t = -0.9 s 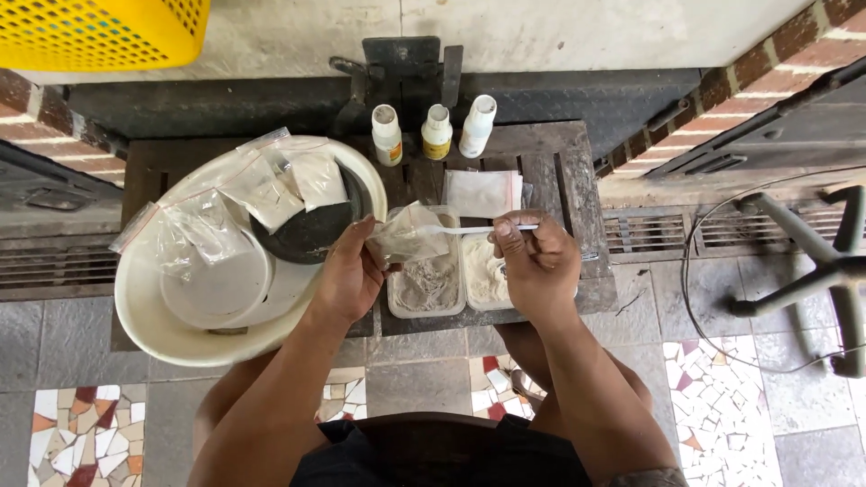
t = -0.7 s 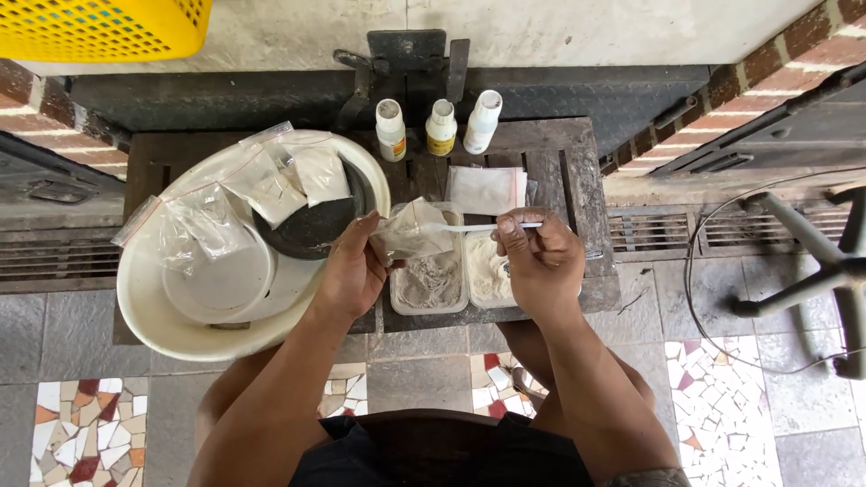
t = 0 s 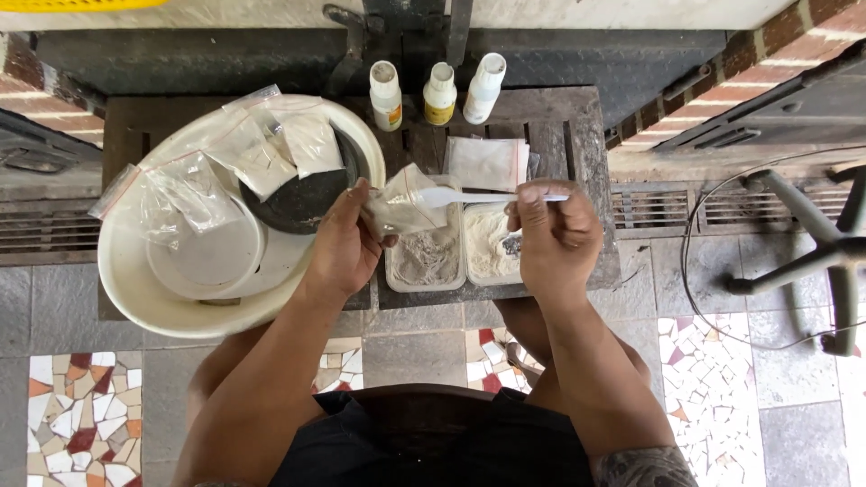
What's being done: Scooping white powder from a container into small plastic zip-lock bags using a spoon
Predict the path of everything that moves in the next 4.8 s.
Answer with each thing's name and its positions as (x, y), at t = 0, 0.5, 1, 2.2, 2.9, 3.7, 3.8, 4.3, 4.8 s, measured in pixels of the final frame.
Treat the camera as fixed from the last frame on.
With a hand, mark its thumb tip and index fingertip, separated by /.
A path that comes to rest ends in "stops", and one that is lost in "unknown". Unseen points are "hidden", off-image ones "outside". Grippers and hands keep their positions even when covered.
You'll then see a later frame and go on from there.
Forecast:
small zip-lock bag of powder: (405, 204) (362, 180) (370, 183) (377, 184) stops
white plastic spoon: (490, 198) (462, 187) (461, 191) (464, 201) (458, 201) (462, 191) (460, 196) (461, 198) (493, 186)
left hand: (363, 185)/(378, 202) (320, 161)/(343, 176) (329, 163)/(349, 177) (335, 167)/(354, 180) stops
right hand: (532, 191)/(523, 200) (485, 185)/(483, 189) (478, 184)/(481, 186) (472, 190)/(484, 191) (462, 200)/(467, 195) (476, 186)/(479, 188) (471, 192)/(477, 193) (469, 191)/(472, 196) (517, 171)/(510, 180)

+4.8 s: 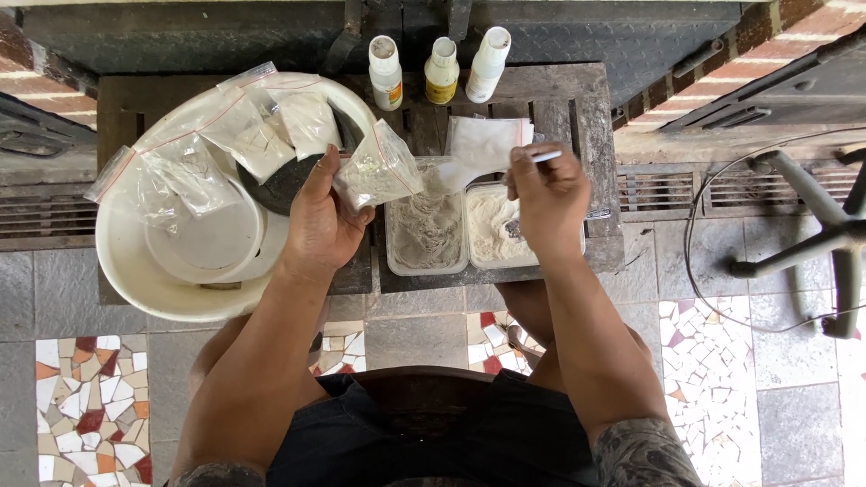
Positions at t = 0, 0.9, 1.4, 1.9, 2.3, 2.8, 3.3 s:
small zip-lock bag of powder: (379, 169) (404, 189) (408, 186) (388, 173) (402, 174) (416, 186) (423, 184)
white plastic spoon: (497, 166) (514, 169) (484, 181) (512, 160) hidden hidden hidden
left hand: (331, 146)/(354, 166) (359, 164)/(373, 179) (356, 158)/(384, 174) (333, 146)/(366, 160) (347, 156)/(375, 161) (371, 169)/(392, 168) (388, 191)/(398, 181)
right hand: (522, 151)/(514, 161) (544, 154)/(544, 168) (502, 178)/(498, 186) (542, 156)/(534, 166) (467, 181)/(501, 139) (447, 199)/(457, 173) (468, 189)/(475, 206)

